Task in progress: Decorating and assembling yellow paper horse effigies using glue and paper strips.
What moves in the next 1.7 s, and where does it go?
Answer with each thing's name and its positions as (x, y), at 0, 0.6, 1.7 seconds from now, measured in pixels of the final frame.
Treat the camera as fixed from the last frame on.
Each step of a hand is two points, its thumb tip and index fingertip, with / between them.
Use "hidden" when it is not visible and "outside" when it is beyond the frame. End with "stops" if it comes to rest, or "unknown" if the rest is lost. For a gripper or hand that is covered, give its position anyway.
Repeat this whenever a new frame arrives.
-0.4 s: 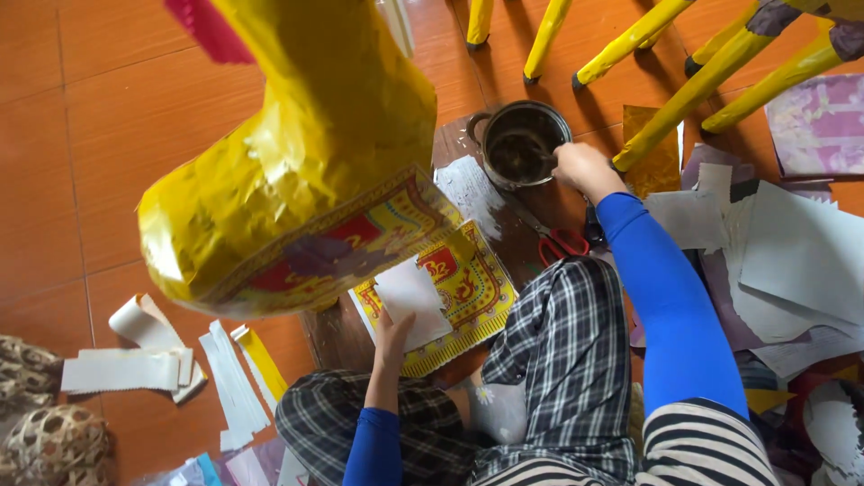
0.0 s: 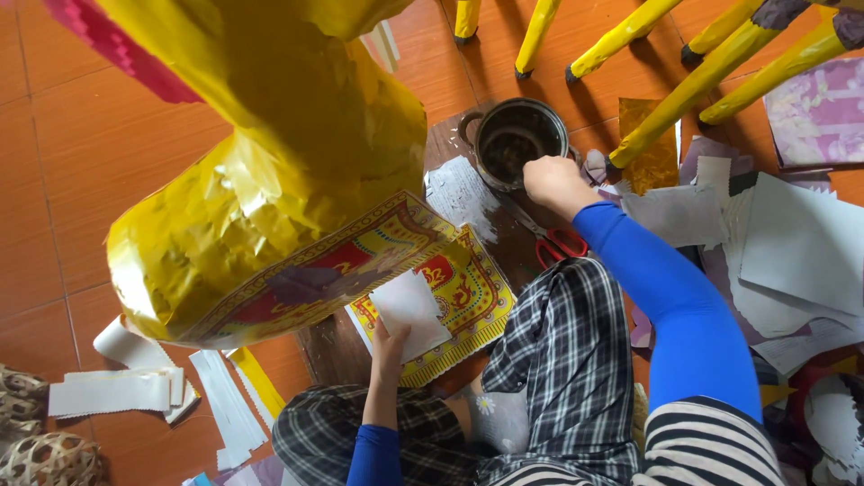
thin glue brush: (520, 180) hidden (539, 185)
right hand: (540, 175)/(541, 176) (546, 151)/(550, 155) (555, 199)/(550, 196)

